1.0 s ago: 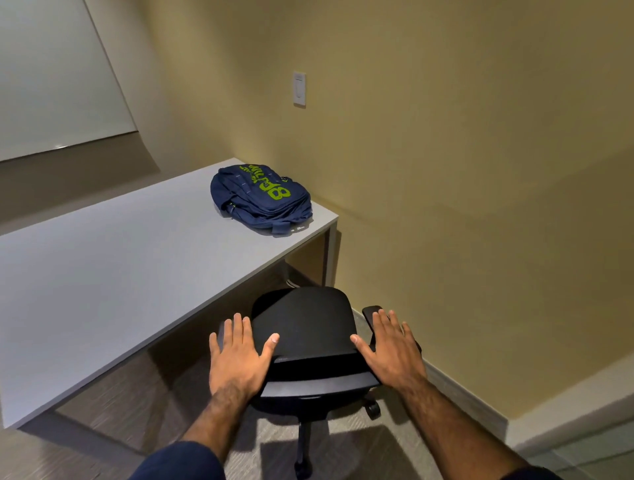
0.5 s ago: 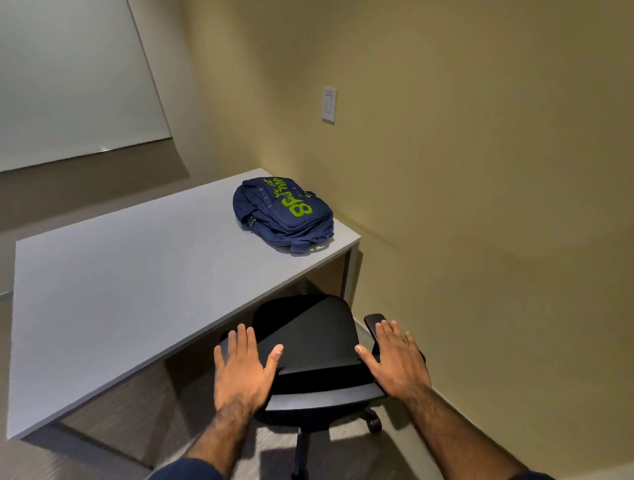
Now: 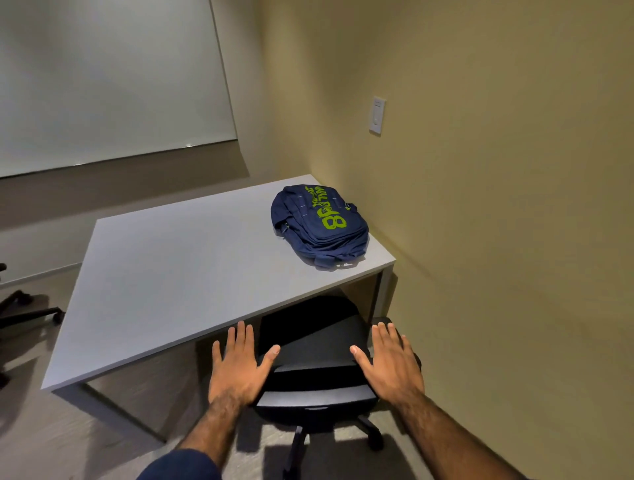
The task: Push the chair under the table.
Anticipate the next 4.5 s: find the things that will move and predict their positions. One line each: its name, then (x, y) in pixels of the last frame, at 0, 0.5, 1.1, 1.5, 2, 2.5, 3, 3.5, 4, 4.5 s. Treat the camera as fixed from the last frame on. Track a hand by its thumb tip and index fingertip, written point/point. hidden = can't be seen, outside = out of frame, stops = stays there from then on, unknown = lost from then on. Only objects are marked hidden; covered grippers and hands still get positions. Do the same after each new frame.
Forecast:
black office chair: (313, 381) (318, 352) (323, 325) (335, 310) (332, 304) (330, 302) (328, 299) (322, 295) (319, 291) (314, 291)
left hand: (272, 344)/(245, 323) (282, 318)/(252, 305) (293, 301)/(261, 286) (301, 289)/(269, 279) (296, 281)/(263, 273) (294, 278)/(261, 271) (290, 275)/(258, 269) (287, 270)/(257, 265) (284, 268)/(254, 262) (279, 265)/(249, 260)
right hand: (356, 345)/(378, 321) (356, 313)/(374, 291) (355, 286)/(368, 269) (353, 279)/(359, 260) (350, 272)/(357, 253) (349, 269)/(356, 250) (346, 266)/(353, 247) (341, 262)/(348, 243) (338, 258)/(345, 240) (333, 257)/(341, 240)

